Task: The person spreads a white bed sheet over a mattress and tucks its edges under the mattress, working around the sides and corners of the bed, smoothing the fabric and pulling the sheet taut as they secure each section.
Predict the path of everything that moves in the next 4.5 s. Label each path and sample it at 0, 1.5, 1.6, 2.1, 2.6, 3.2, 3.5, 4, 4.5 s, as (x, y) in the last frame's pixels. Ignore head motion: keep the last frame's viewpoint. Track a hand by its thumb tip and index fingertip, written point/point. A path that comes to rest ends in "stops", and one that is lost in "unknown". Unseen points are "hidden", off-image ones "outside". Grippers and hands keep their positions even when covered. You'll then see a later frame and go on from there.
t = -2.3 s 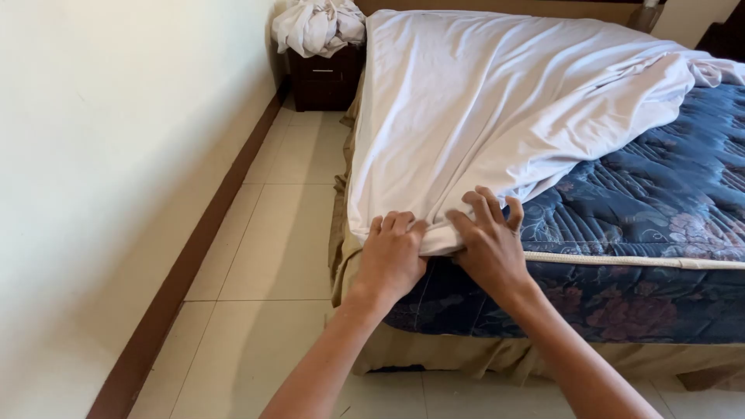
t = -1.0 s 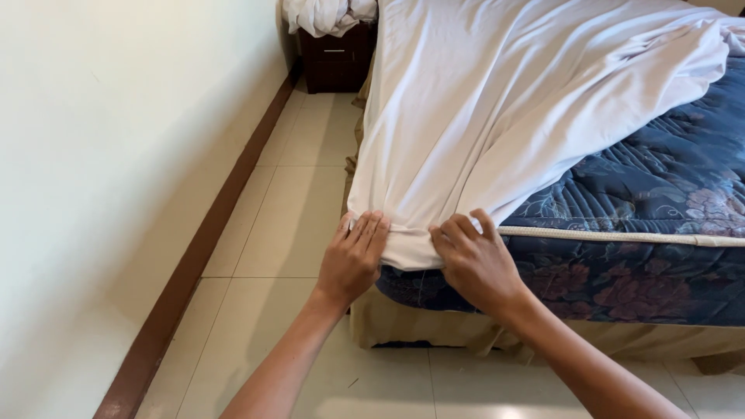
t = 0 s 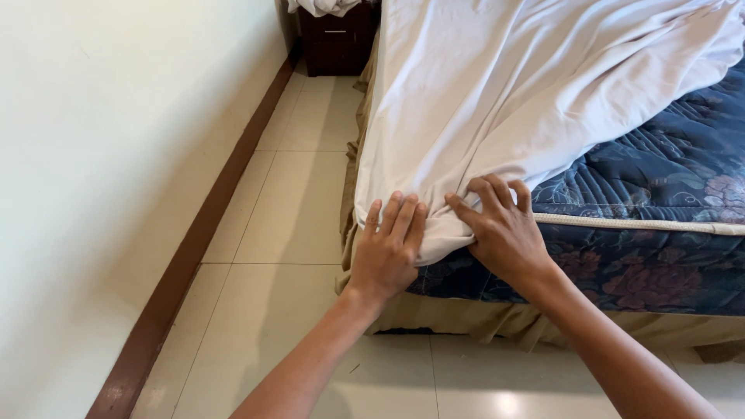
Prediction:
white bed sheet: (501, 84) (502, 100) (502, 102) (490, 115) (482, 134) (487, 134) (500, 125) (513, 106) (517, 81)
left hand: (406, 237)/(418, 204) (400, 229)/(407, 206) (398, 234)/(405, 219) (409, 287)/(417, 247) (415, 283)/(434, 255) (440, 300)/(440, 258) (502, 275)/(490, 210) (501, 216)/(487, 188) (487, 179)/(501, 152)
right hand: (472, 235)/(452, 198) (444, 229)/(448, 207) (447, 231)/(453, 191) (479, 272)/(468, 256) (479, 288)/(469, 252) (494, 261)/(480, 219) (511, 250)/(508, 200) (524, 203)/(567, 131) (495, 180)/(515, 120)

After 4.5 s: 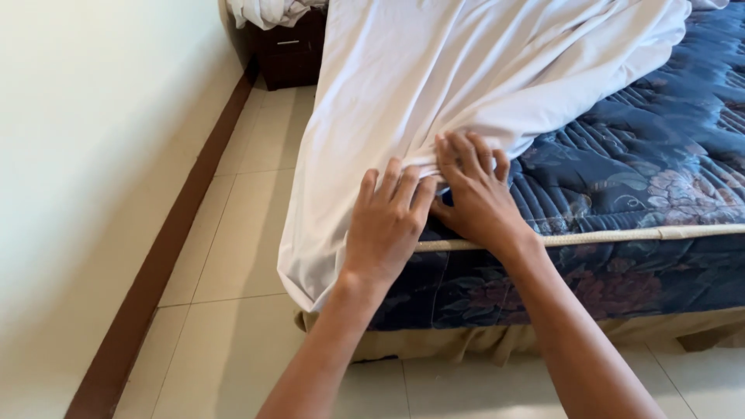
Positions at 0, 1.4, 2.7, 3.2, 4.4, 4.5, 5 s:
white bed sheet: (436, 93) (445, 128) (453, 112) (456, 112) (512, 62) (503, 66) (452, 58)
left hand: (419, 201)/(427, 173) (474, 284)/(469, 206) (506, 253)/(506, 238) (535, 277)/(519, 237) (504, 164)/(479, 124) (527, 170)/(510, 126) (523, 155)/(489, 150)
right hand: (432, 199)/(442, 134) (552, 257)/(488, 187) (540, 261)/(523, 238) (572, 248)/(531, 185) (527, 169)/(569, 119) (526, 169)/(556, 122) (533, 148)/(578, 96)

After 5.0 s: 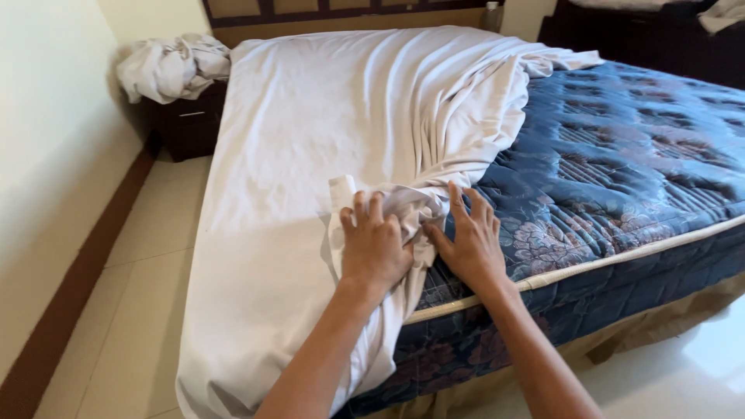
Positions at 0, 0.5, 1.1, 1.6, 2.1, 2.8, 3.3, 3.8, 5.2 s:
white bed sheet: (343, 151) (332, 137) (391, 118) (445, 96) (444, 96) (421, 93) (393, 104) (388, 107) (480, 90)
left hand: (420, 236)/(391, 232) (441, 227)/(398, 174) (453, 195)/(435, 187) (472, 187)/(454, 186) (468, 194)/(454, 188) (425, 175)/(416, 147) (444, 172)/(424, 162) (463, 169)/(450, 162) (526, 166)/(517, 161)
right hand: (428, 227)/(458, 180) (445, 203)/(445, 160) (454, 195)/(437, 166) (469, 185)/(464, 173) (473, 190)/(472, 177) (464, 155)/(465, 142) (450, 168)/(451, 127) (485, 166)/(488, 157) (542, 169)/(529, 145)

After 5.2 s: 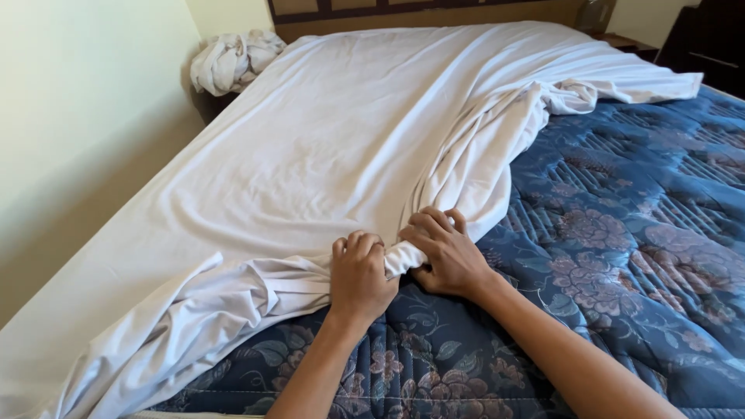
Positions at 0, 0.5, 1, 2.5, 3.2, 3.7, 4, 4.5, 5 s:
white bed sheet: (343, 157) (355, 138) (360, 135) (370, 160) (349, 166) (363, 160) (380, 159) (397, 153) (409, 147)
left hand: (394, 264)/(385, 255) (397, 272)/(394, 259) (414, 280)/(406, 249) (409, 288)/(397, 275) (398, 294)/(392, 301) (357, 319)/(348, 311) (368, 346)/(354, 330) (463, 299)/(452, 250) (453, 291)/(448, 276)
right hand: (417, 272)/(406, 237) (430, 267)/(428, 249) (454, 278)/(432, 253) (436, 284)/(437, 257) (447, 251)/(448, 236) (460, 275)/(452, 256) (465, 277)/(462, 259) (466, 283)/(471, 264) (482, 279)/(479, 253)

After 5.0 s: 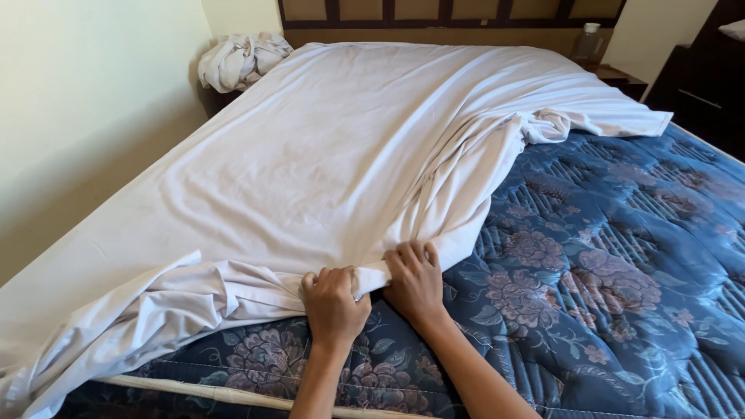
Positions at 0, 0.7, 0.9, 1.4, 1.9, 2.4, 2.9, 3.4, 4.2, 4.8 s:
white bed sheet: (332, 161) (366, 167) (381, 172) (418, 179) (427, 173) (439, 178) (407, 167) (393, 158) (392, 169) (431, 185)
left hand: (361, 288)/(356, 274) (376, 291)/(367, 287) (392, 291)/(383, 267) (409, 276)/(408, 275) (426, 280)/(426, 249) (443, 275)/(436, 264) (460, 242)/(430, 204) (444, 231)/(436, 207) (458, 246)/(457, 225) (485, 287)/(479, 256)
right hand: (388, 279)/(386, 256) (433, 287)/(425, 257) (447, 286)/(438, 265) (454, 276)/(434, 230) (448, 272)/(446, 255) (476, 283)/(462, 234) (457, 222)/(460, 183) (451, 213)/(443, 199) (486, 236)/(487, 210) (548, 299)/(530, 255)

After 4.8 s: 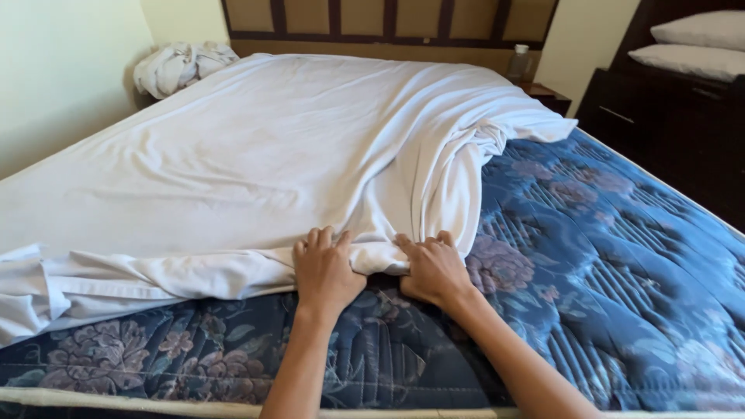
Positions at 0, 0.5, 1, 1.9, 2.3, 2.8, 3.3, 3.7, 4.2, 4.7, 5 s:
white bed sheet: (291, 161) (319, 164) (317, 171) (309, 179) (322, 176) (316, 188) (272, 209) (191, 256) (161, 298) (174, 297) (135, 312)
left hand: (351, 268)/(346, 236) (364, 280)/(362, 270) (365, 322)/(356, 309) (351, 277)/(323, 260) (370, 360)/(339, 299) (370, 319)/(345, 328) outside/(322, 367) outside outside/(356, 409) outside/(368, 406) outside/(322, 409)
right hand: (413, 279)/(401, 235) (431, 289)/(419, 257) (436, 304)/(412, 282) (385, 293)/(387, 249) (388, 373)/(396, 290) (398, 332)/(413, 337) (385, 409)/(371, 373) outside/(376, 405) outside/(363, 391) outside/(375, 394) outside/(320, 418)

